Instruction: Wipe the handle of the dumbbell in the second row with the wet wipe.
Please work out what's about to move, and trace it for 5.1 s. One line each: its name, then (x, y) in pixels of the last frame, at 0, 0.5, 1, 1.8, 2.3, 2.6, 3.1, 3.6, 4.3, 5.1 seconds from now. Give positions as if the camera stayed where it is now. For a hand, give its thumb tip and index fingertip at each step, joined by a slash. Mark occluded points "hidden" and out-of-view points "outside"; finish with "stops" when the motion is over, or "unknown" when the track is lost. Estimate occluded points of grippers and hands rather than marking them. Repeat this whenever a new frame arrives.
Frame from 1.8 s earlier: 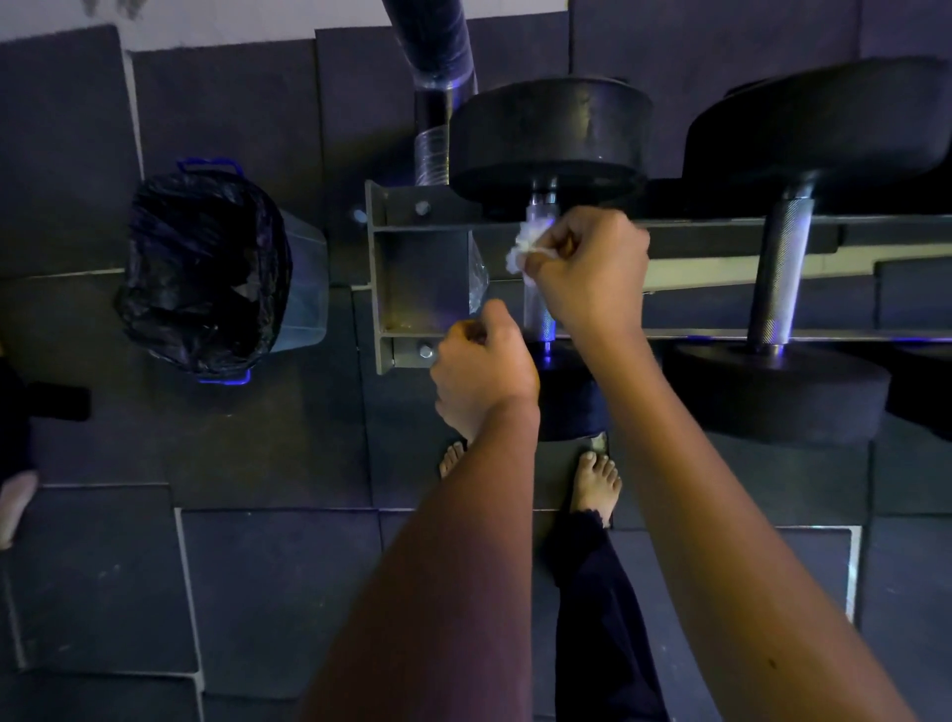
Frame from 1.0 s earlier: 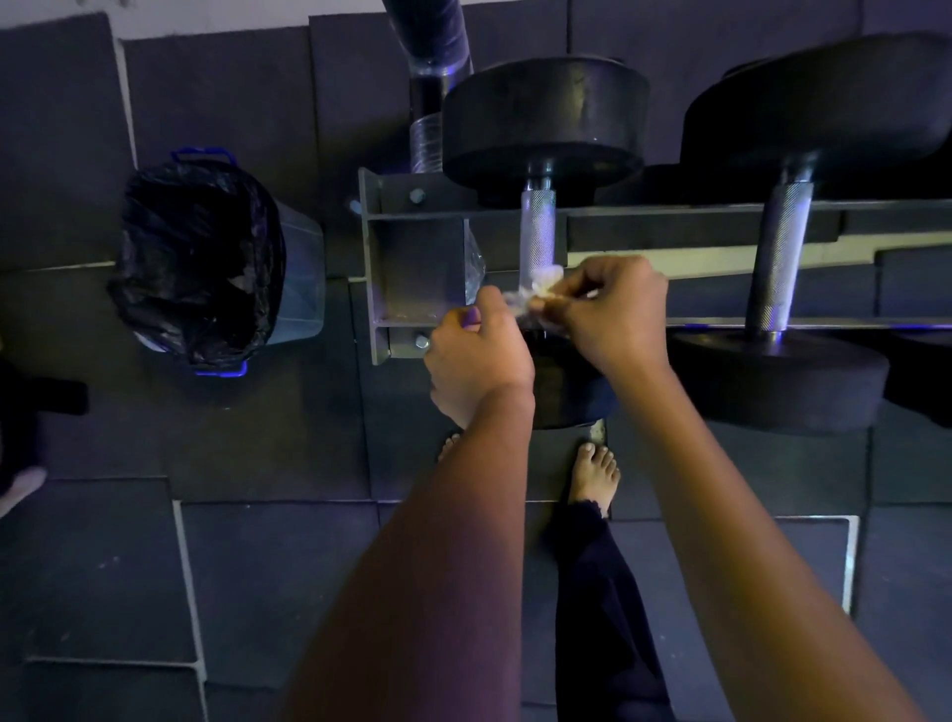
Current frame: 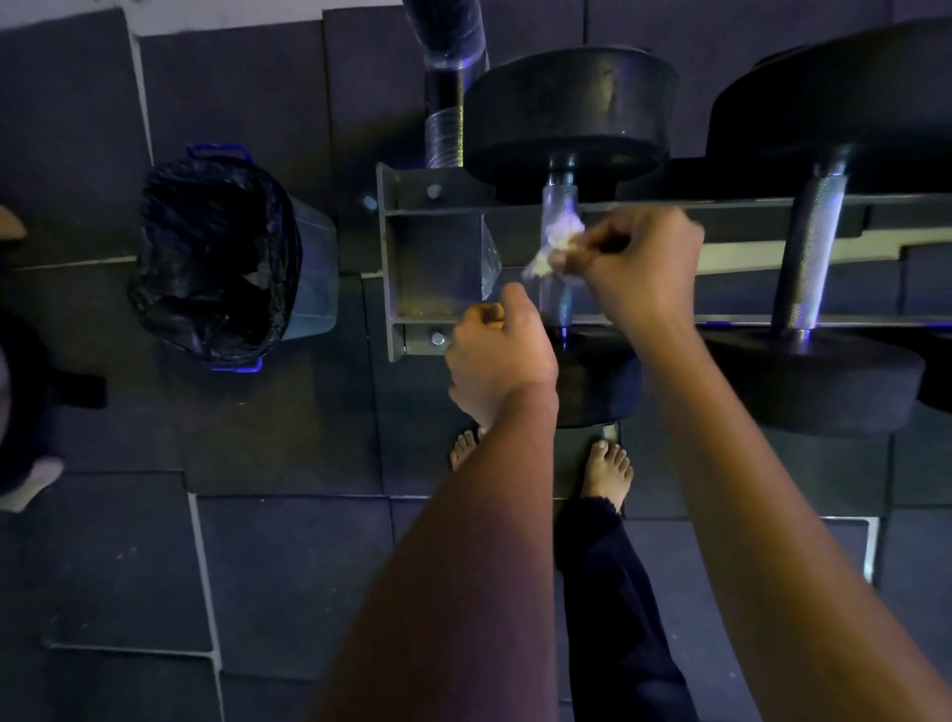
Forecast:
crumpled white wet wipe: (555, 246) (555, 204) (557, 200) (555, 301) (556, 250) (555, 232) (558, 293) (560, 300) (846, 284) (832, 208)
left hand: (503, 286)/(522, 319) (502, 289)/(527, 322) (505, 288)/(526, 321) (504, 287)/(521, 314) (504, 289)/(522, 317) (502, 287)/(522, 321) (499, 285)/(517, 322) (506, 282)/(519, 312) (749, 272)/(750, 285) (744, 284)/(751, 304)
right hand: (550, 251)/(568, 243) (544, 197)/(570, 208) (557, 189)/(579, 207) (571, 310)/(572, 310) (554, 254)/(570, 247) (553, 235)/(573, 237) (561, 305)/(572, 309) (548, 305)/(577, 314) (845, 298)/(859, 303) (840, 213)/(849, 210)

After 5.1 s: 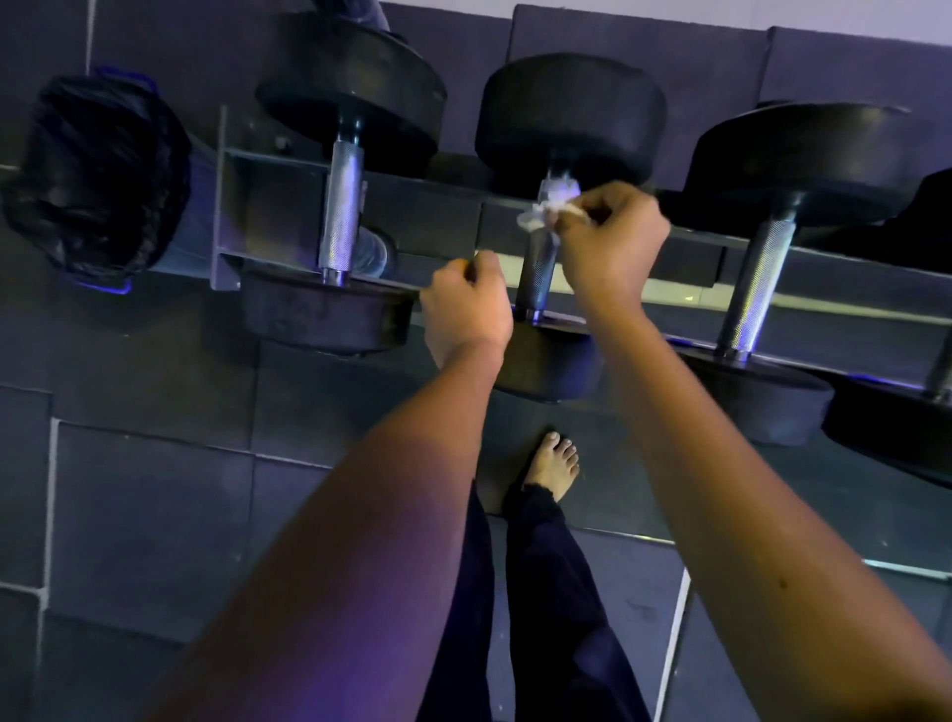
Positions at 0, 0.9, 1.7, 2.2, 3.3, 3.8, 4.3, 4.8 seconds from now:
crumpled white wet wipe: (550, 204) (547, 194) (545, 198) (546, 216) (543, 260) (541, 191) (527, 254) (519, 279)
left hand: (476, 254)/(493, 278) (514, 308)/(521, 321) (511, 309)/(515, 330) (511, 310)/(515, 331) (514, 308)/(518, 327) stops
right hand: (557, 209)/(562, 208) (552, 201)/(557, 195) (540, 197)/(556, 200) (540, 220)/(556, 217) (531, 270)/(555, 273) (542, 188)/(555, 194) (522, 251)/(537, 259) (515, 266)/(541, 292)

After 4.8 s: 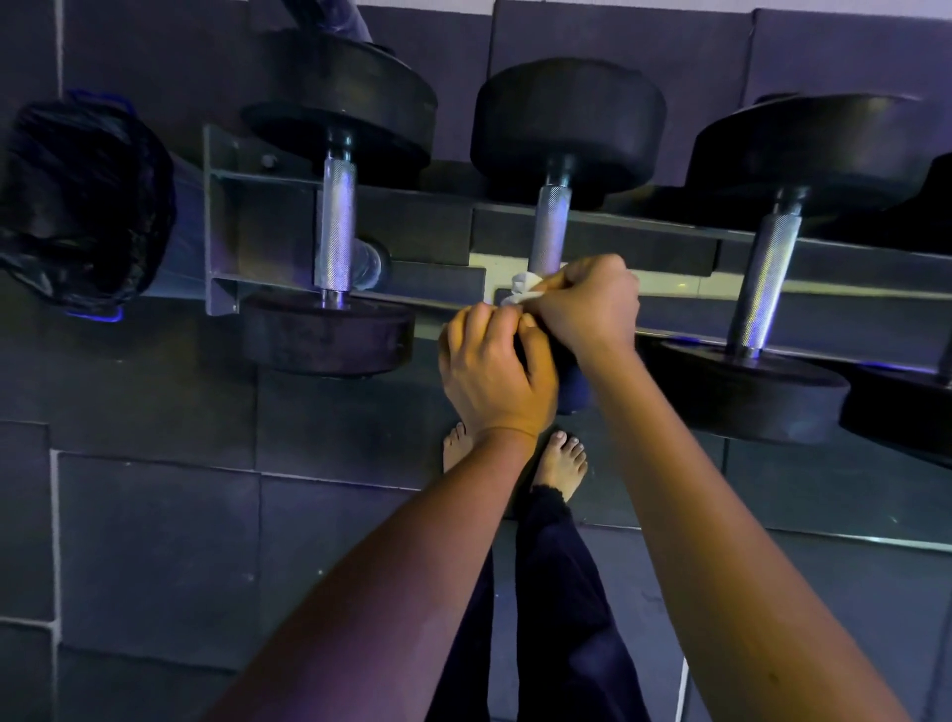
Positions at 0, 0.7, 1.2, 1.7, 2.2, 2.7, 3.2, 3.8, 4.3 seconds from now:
crumpled white wet wipe: (524, 289) (534, 293) (548, 210) (549, 239) (540, 297) (548, 192) (562, 189) (543, 291) (545, 296)
right hand: (519, 275)/(546, 300) (524, 294)/(549, 303) (534, 210)/(563, 216) (534, 241)/(564, 242) (539, 311)/(554, 314) (540, 184)/(561, 194) (554, 171)/(574, 196) (538, 299)/(558, 306) (542, 309)/(556, 305)

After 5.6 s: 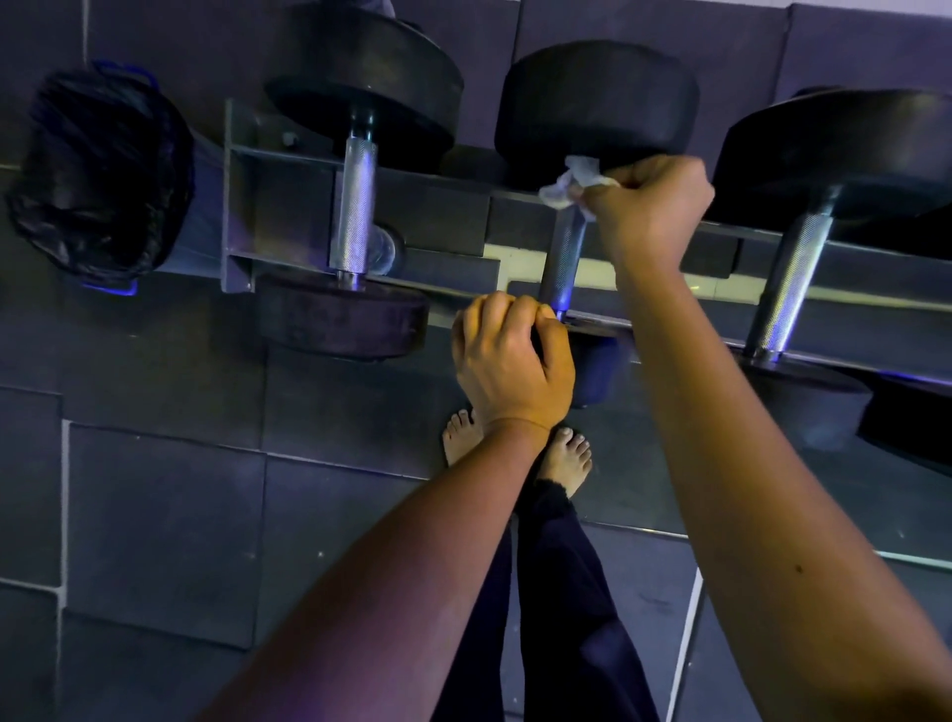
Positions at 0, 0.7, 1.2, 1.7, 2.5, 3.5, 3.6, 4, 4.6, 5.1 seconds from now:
crumpled white wet wipe: (574, 183) (566, 282) (815, 330) (799, 314) (810, 233) (782, 321) (778, 330) (817, 240) (831, 234) (813, 244)
left hand: (537, 314)/(541, 329) (544, 310)/(547, 329) (780, 347)/(764, 375) (763, 336)/(756, 349) (716, 331)/(739, 348) (720, 336)/(730, 347) (720, 336)/(727, 348) (720, 337)/(733, 348) (721, 333)/(742, 360) (722, 331)/(736, 353)
right hand: (567, 161)/(584, 184) (564, 293)/(580, 302) (826, 328)/(821, 330) (827, 328)/(814, 307) (833, 233)/(834, 231) (793, 321)/(801, 319) (794, 334)/(796, 326) (815, 236)/(831, 246) (820, 228)/(860, 242) (816, 247)/(834, 246)

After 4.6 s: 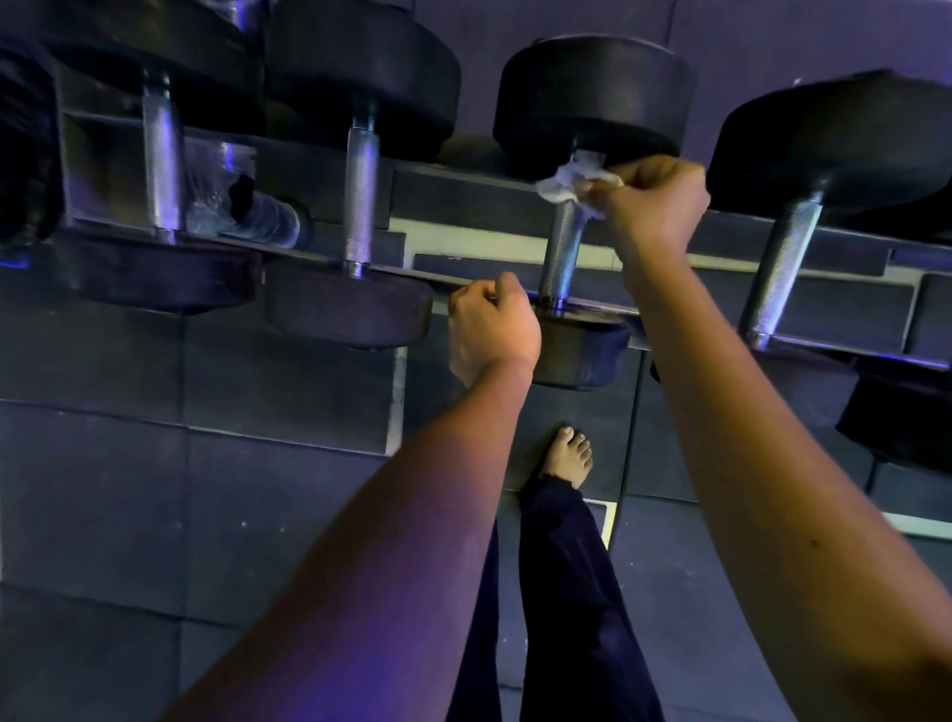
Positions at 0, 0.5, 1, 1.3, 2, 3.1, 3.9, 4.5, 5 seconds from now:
crumpled white wet wipe: (576, 182) (564, 192) (547, 274) (570, 168) (572, 166) (562, 268) (570, 209) (565, 246) (559, 274)
right hand: (570, 177)/(597, 188) (567, 195)/(583, 194) (548, 270)/(568, 275) (598, 169)/(590, 173) (577, 158)/(592, 184) (553, 260)/(582, 274) (561, 202)/(589, 217) (555, 241)/(578, 250) (552, 268)/(577, 285)

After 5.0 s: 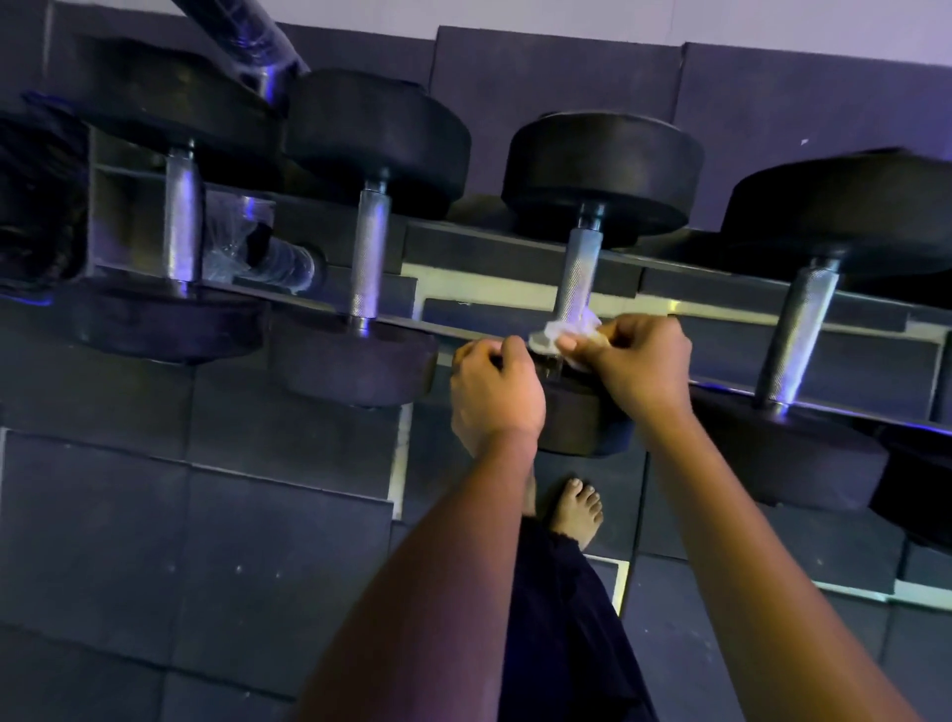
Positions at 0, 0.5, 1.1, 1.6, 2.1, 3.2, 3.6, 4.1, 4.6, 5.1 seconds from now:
crumpled white wet wipe: (567, 335) (576, 258) (565, 339) (751, 370) (860, 395) (812, 318) (785, 379) (811, 297) (819, 280) (792, 358)
left hand: (502, 342)/(523, 353) (502, 341)/(521, 358) (504, 341)/(520, 357) (706, 378)/(702, 378) (789, 395)/(783, 398) (787, 391)/(776, 403) (806, 395)/(788, 409) (789, 394)/(785, 413) (787, 394)/(786, 416) (800, 400)/(787, 413)
right hand: (559, 329)/(585, 346) (569, 254)/(598, 271) (558, 336)/(576, 341) (755, 378)/(765, 385) (870, 412)/(857, 394) (834, 321)/(833, 312) (796, 389)/(800, 381) (823, 308)/(832, 299) (843, 269)/(844, 267) (802, 357)/(806, 356)

